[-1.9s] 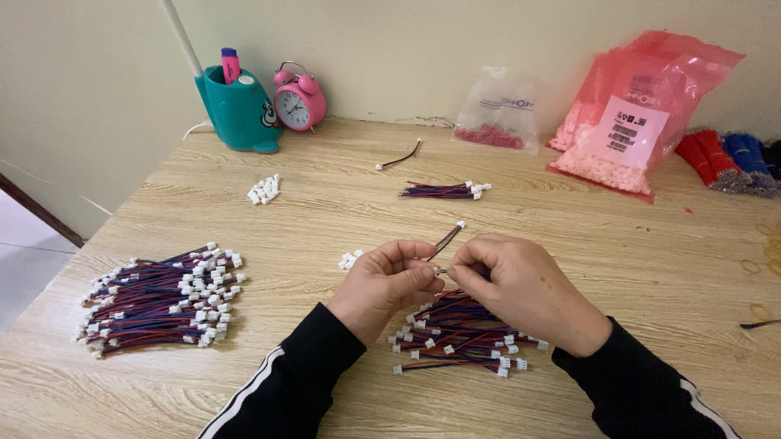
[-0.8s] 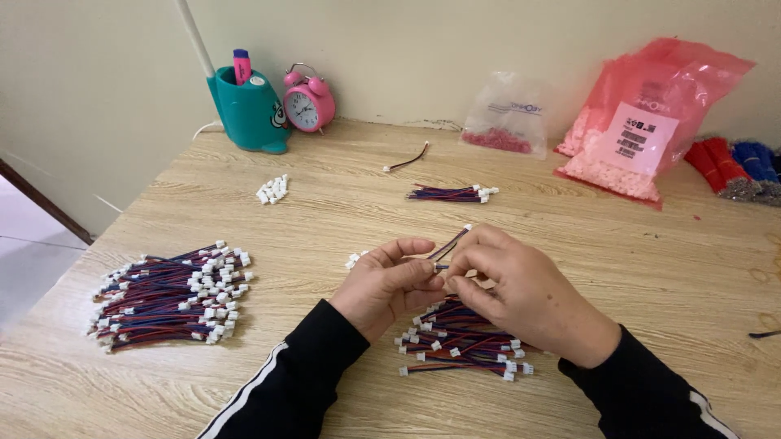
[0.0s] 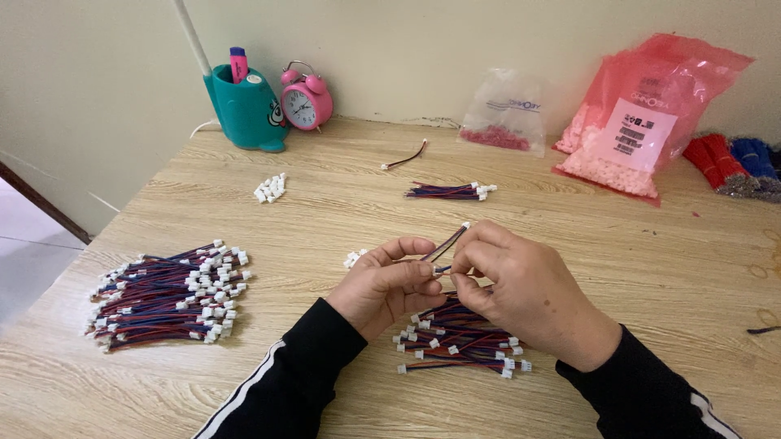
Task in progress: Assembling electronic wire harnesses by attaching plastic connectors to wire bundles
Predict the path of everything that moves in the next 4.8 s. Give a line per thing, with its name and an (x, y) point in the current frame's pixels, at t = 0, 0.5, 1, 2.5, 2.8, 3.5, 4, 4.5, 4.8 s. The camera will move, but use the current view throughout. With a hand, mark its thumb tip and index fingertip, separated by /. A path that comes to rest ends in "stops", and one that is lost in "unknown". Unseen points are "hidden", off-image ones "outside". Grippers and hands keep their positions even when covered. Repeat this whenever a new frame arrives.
red, blue and black wire harness with white connectors: (447, 271) (447, 269) (451, 288) stops
red, blue and black wire harness with white connector: (449, 240) (449, 240) (449, 240) (459, 241) (453, 257) (445, 255) stops
left hand: (428, 272)/(430, 252) (431, 270)/(430, 253) (435, 280)/(445, 271) (408, 254)/(414, 255) (429, 263)/(430, 263) (430, 251)/(432, 251) (427, 248)/(428, 251) (425, 247)/(428, 249) (428, 247)/(432, 244)
right hand: (454, 275)/(468, 280) (447, 270)/(455, 279) (496, 211)/(488, 204) (505, 240)/(499, 229) (445, 257)/(444, 247) (455, 252)/(454, 263) (454, 248)/(451, 237) (449, 249)/(446, 251) (455, 250)/(452, 257)

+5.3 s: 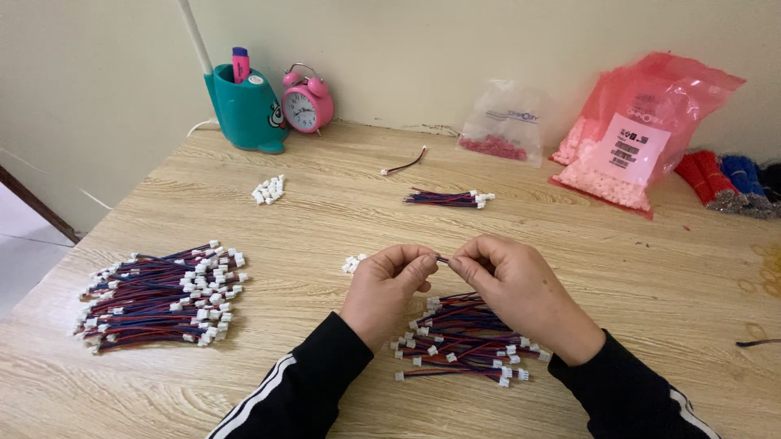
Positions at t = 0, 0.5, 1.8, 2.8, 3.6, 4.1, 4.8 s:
left hand: (434, 256)/(435, 255) (430, 254)/(432, 257) (432, 253)/(434, 251) (370, 228)/(373, 225) (395, 260)/(393, 256) (421, 260)/(425, 251) (424, 264)/(434, 259)
right hand: (456, 257)/(453, 267) (455, 253)/(447, 250) (455, 257)/(452, 266) (457, 262)/(467, 277) (455, 266)/(451, 271) stops

